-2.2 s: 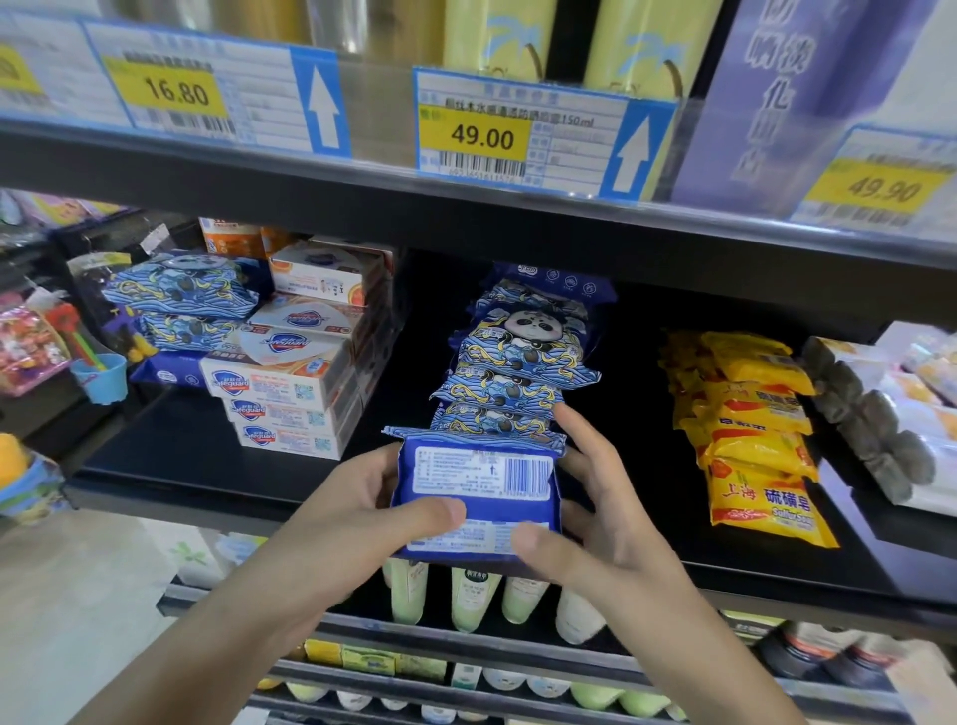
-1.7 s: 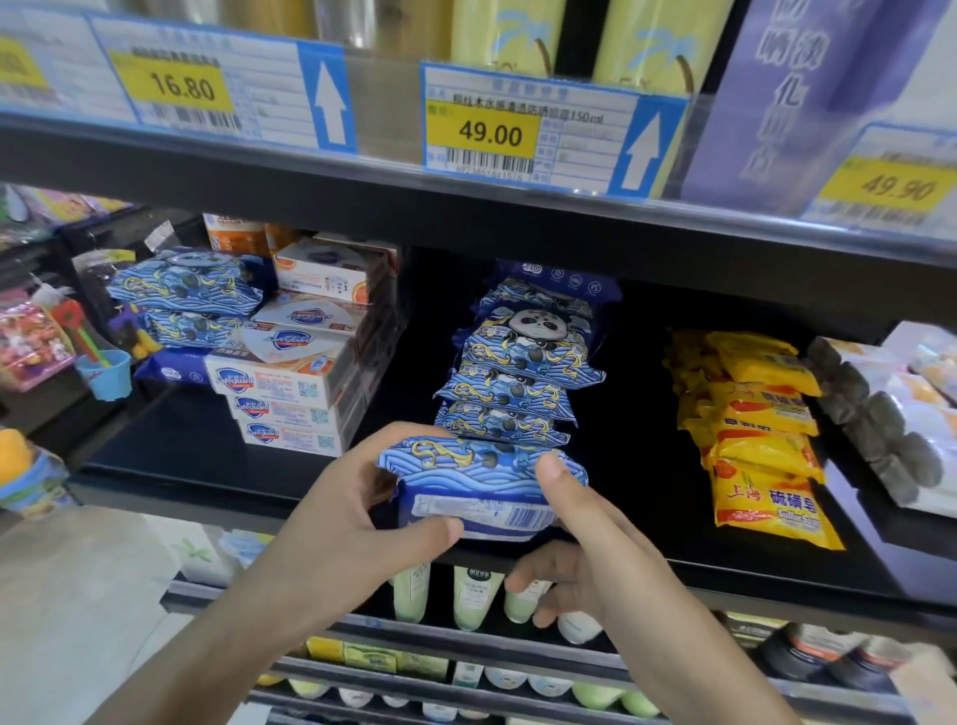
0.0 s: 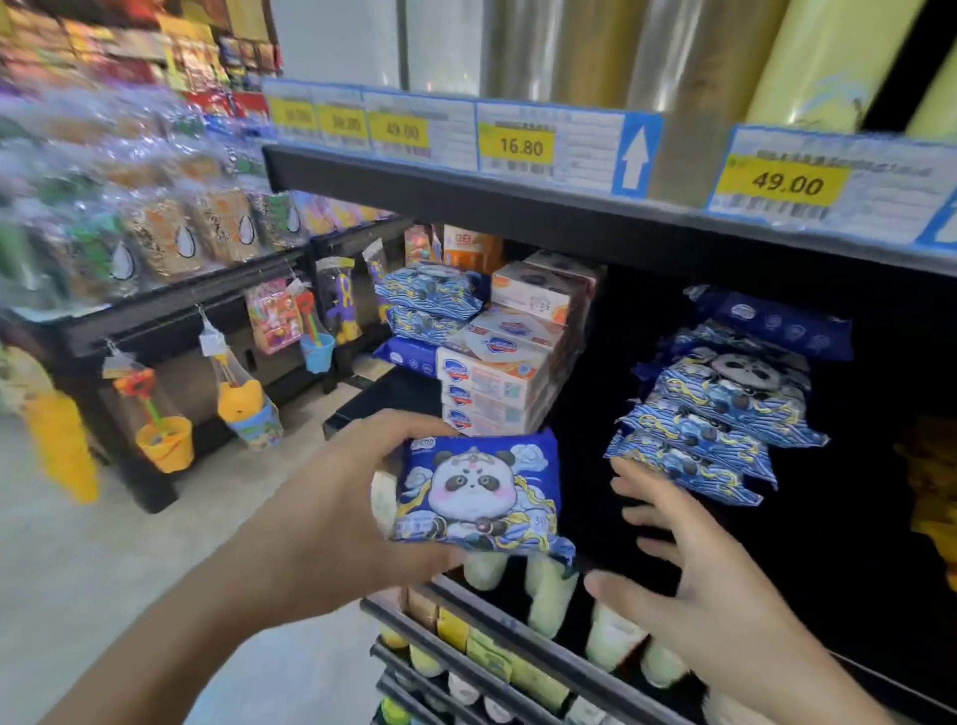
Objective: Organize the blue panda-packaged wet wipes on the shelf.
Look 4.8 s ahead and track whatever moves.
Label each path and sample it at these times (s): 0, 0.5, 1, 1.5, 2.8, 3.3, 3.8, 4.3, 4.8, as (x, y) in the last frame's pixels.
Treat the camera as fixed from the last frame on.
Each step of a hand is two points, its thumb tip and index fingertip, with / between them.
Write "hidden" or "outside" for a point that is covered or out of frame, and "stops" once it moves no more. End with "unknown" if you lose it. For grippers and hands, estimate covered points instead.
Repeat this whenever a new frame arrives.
blue panda wet wipes pack: (478, 493) (379, 282) (437, 251) stops
blue panda wet wipes pack: (740, 389) (740, 389) (740, 389) (740, 389) (740, 389) (732, 389) (697, 460) (670, 486) (685, 502)
left hand: (463, 584)/(460, 455) (360, 327)/(362, 252) (423, 272)/(434, 244) (424, 263)/(438, 244) (596, 529)/(626, 494) (609, 539)/(625, 508) (671, 452)/(672, 460) (659, 514)/(642, 457) (644, 533)/(646, 464)
right hand: (590, 606)/(613, 479) (528, 494)/(546, 476) (524, 485)/(549, 467) (522, 482)/(548, 465) (765, 487)/(814, 430) (752, 421)/(760, 368) (720, 535)/(722, 462) (692, 563)/(827, 453) (732, 505)/(682, 499)

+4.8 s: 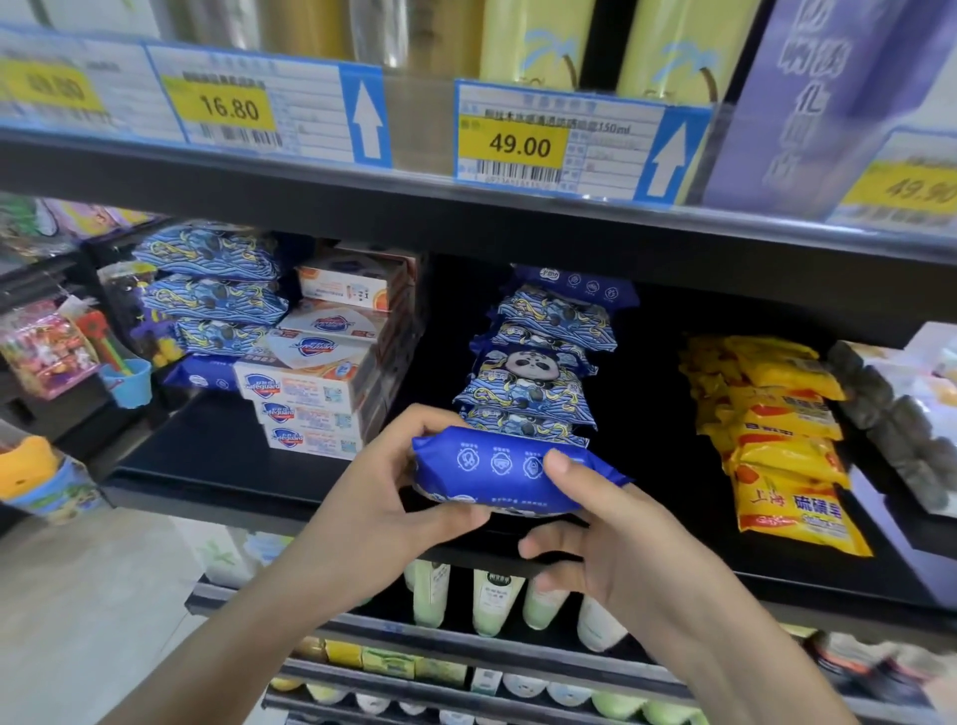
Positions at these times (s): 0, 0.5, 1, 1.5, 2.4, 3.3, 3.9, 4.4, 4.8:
blue panda wet wipes pack: (511, 472) (511, 483) (511, 479) (494, 468) (509, 485) (467, 513) (123, 499) (143, 424) (184, 414)
left hand: (481, 513)/(473, 444) (431, 521)/(463, 430) (473, 453)/(488, 480) (476, 477)/(488, 451) (475, 519)/(489, 447) (453, 574)/(439, 457) (108, 568)/(106, 449) (119, 466)/(126, 388) (163, 449)/(167, 361)
right hand: (543, 469)/(512, 467) (545, 504)/(529, 459) (518, 534)/(556, 416) (556, 504)/(571, 406) (531, 491)/(523, 453) (492, 612)/(511, 424) (414, 515)/(407, 488) (400, 511)/(403, 475) (400, 517)/(395, 473)

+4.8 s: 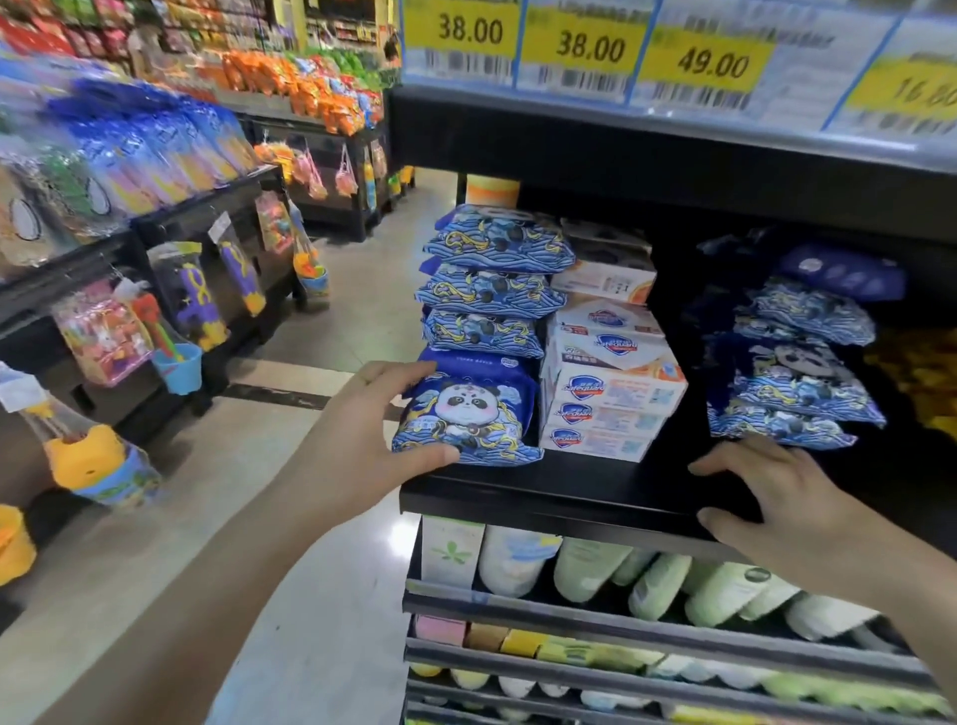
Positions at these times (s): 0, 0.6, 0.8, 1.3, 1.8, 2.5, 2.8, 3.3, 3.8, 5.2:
blue panda wet wipes pack: (800, 380) (800, 380) (800, 380) (800, 380) (801, 378) (852, 426) (843, 464) (892, 469) (897, 483) (866, 476)
left hand: (454, 453)/(435, 359) (457, 463)/(438, 378) (463, 466)/(454, 389) (768, 517)/(768, 456) (810, 509)/(754, 463) (851, 413)/(806, 429) (847, 461)/(827, 445) (909, 497)/(848, 435) (883, 522)/(874, 442) (862, 494)/(803, 438)
right hand: (700, 519)/(689, 475) (700, 513)/(687, 470) (699, 512)/(686, 468) (895, 456)/(918, 411) (825, 420)/(829, 353) (902, 474)/(899, 412) (888, 523)/(921, 445) outside/(937, 448) outside/(921, 481) outside/(945, 397)

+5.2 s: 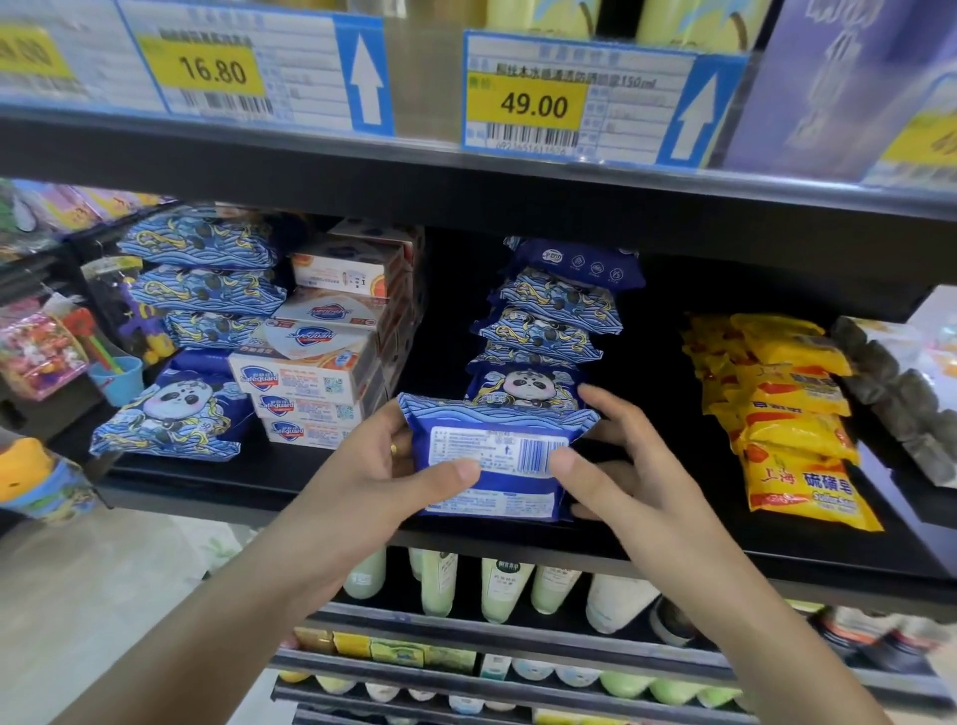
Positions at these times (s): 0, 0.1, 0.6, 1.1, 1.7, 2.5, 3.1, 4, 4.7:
blue panda wet wipes pack: (495, 457) (495, 453) (500, 459) (508, 459) (478, 487) (18, 400) (148, 364) (160, 366) (160, 366)
left hand: (472, 474)/(464, 423) (474, 483)/(460, 424) (473, 496)/(468, 425) (479, 535)/(460, 397) (466, 564)/(442, 432) (3, 476)/(12, 363) (140, 396)/(138, 317) (96, 404)/(92, 317) (363, 476)/(364, 412)
right hand: (565, 463)/(577, 377) (567, 430)/(559, 401) (541, 451)/(511, 449) (532, 501)/(545, 416) (492, 553)/(519, 422) (337, 511)/(358, 458) (266, 544)/(345, 453) (258, 535)/(341, 452) (540, 451)/(566, 392)

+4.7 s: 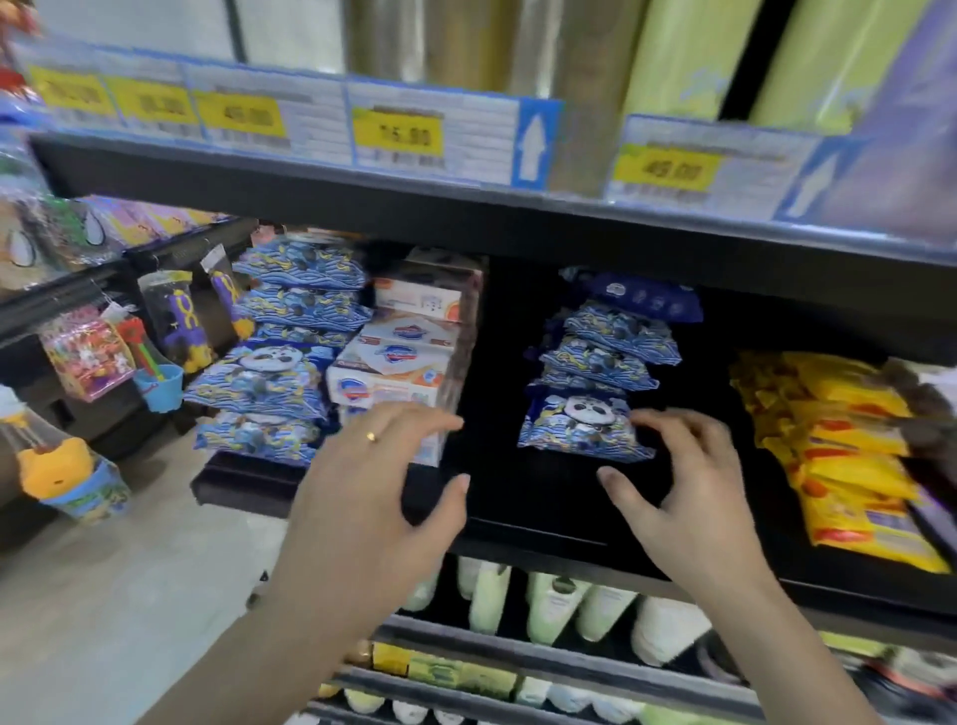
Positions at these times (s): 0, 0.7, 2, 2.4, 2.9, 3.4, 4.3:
blue panda wet wipes pack: (585, 423) (588, 435) (585, 461) (567, 467) (562, 468) (563, 483) (555, 462)
left hand: (461, 485)/(462, 426) (530, 472)/(530, 464) (552, 492)/(550, 426) (528, 506)/(537, 424) (482, 422)/(492, 441) (548, 471)/(545, 471) (531, 495)/(518, 432)
right hand: (607, 474)/(632, 418) (603, 468)/(605, 417) (617, 438)/(593, 449) (599, 478)/(578, 464) (588, 503)/(598, 422) (582, 538)/(611, 413) (635, 430)/(600, 447)

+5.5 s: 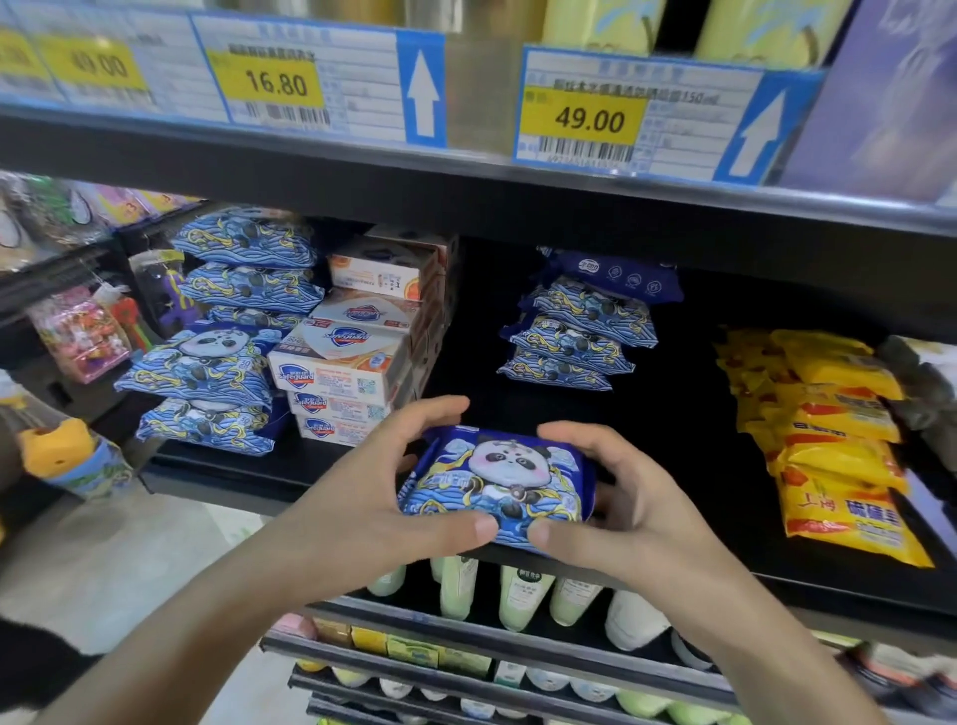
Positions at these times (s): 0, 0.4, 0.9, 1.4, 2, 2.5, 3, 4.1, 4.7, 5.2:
blue panda wet wipes pack: (499, 483) (506, 500) (333, 468) (129, 335) (197, 320) stops
blue panda wet wipes pack: (613, 275) (613, 275) (613, 275) (613, 275) (613, 275) (613, 275) (613, 275) (609, 268) (575, 394) (533, 449)
left hand: (500, 538)/(476, 399) (502, 568)/(483, 439) (333, 537)/(295, 391) (111, 392)/(119, 292) (175, 342)/(174, 271) (135, 331)/(132, 251) (166, 373)/(164, 308) (527, 500)/(519, 451) (507, 394)/(512, 406) (526, 452)/(522, 434)
right hand: (537, 549)/(540, 442) (539, 571)/(543, 431) (487, 513)/(493, 413) (458, 482)/(475, 447) (465, 482)/(469, 454) (460, 479)/(464, 451) (476, 464)/(479, 441) (634, 276)/(647, 264) (617, 439)/(619, 387) (562, 518)/(594, 420)

